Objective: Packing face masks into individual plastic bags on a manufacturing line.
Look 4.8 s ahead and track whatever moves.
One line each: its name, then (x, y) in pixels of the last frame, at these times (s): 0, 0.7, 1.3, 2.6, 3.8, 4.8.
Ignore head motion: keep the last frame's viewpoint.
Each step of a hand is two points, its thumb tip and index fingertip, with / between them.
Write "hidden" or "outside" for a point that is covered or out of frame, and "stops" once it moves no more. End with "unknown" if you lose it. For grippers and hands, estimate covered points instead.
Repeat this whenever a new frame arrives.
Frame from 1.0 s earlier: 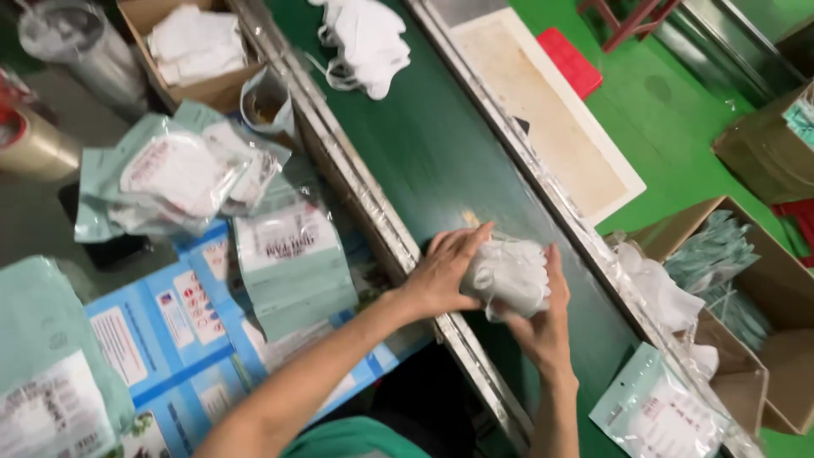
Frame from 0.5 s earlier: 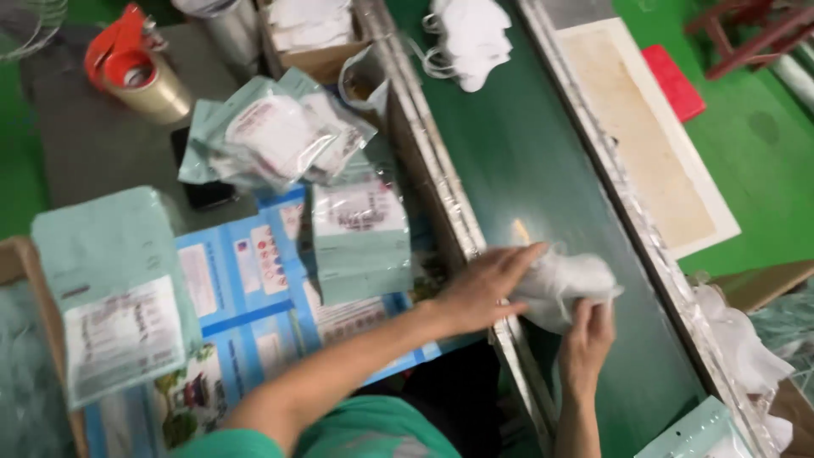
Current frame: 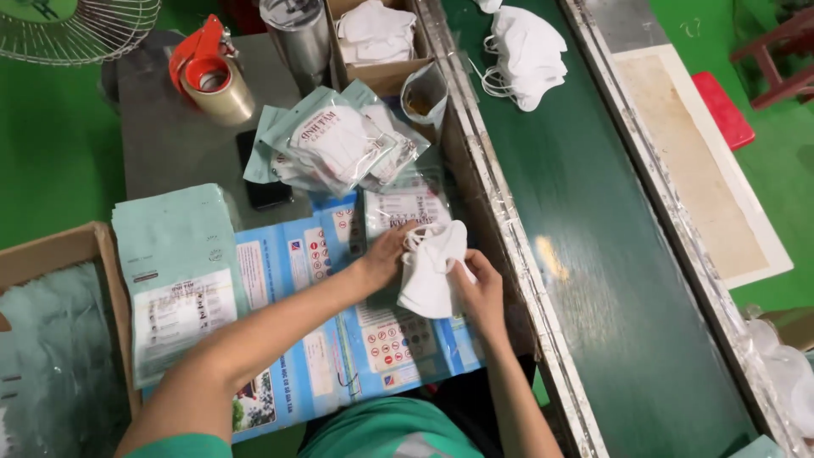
stack of white face masks: (432, 267) (471, 270) (505, 319) (492, 259) (549, 378) hidden
mint green plastic mask bag: (407, 219) (464, 239) (542, 225) (483, 247) (550, 363) outside
stack of white face masks: (525, 56) (525, 56) (525, 56) (525, 56) (525, 56) (572, 145)
left hand: (411, 256)/(415, 252) (455, 264)/(459, 245) (478, 272)/(442, 223) (499, 332)/(496, 302) (551, 343)/(545, 334) (400, 22)/(395, 15)
right hand: (452, 263)/(450, 261) (483, 273)/(501, 268) (535, 296)/(551, 274) (516, 301)/(512, 289) (592, 362)/(593, 346) (515, 167)/(564, 108)

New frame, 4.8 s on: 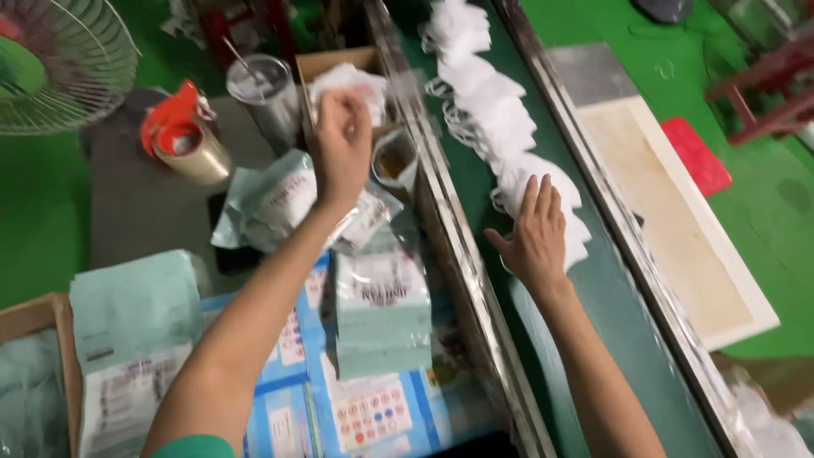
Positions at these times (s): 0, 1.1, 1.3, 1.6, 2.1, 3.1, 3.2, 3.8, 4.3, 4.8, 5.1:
stack of white face masks: (547, 210) (640, 415) (649, 404) outside outside (418, 360) (402, 351) (412, 383) (405, 391) (413, 403) (433, 398)
mint green plastic mask bag: (382, 305) (382, 305) (382, 305) (382, 305) (382, 305) (379, 287) (385, 283) (385, 297) (380, 299) (392, 349) (455, 324)
left hand: (365, 105)/(360, 99) (594, 407)/(619, 384) (583, 395)/(594, 372) outside/(630, 442) outside/(628, 395) (382, 326)/(388, 317) (375, 327)/(382, 316) (384, 345)/(388, 336) (378, 354)/(387, 338) (392, 357)/(389, 346) (420, 416)/(416, 405)
right hand: (490, 233)/(534, 178) (594, 442)/(649, 407) outside outside outside/(698, 456) (447, 344)/(443, 332) (426, 334)/(421, 329) (443, 362)/(437, 350) (435, 368)/(426, 362) (423, 374)/(441, 372) (462, 375)/(476, 359)

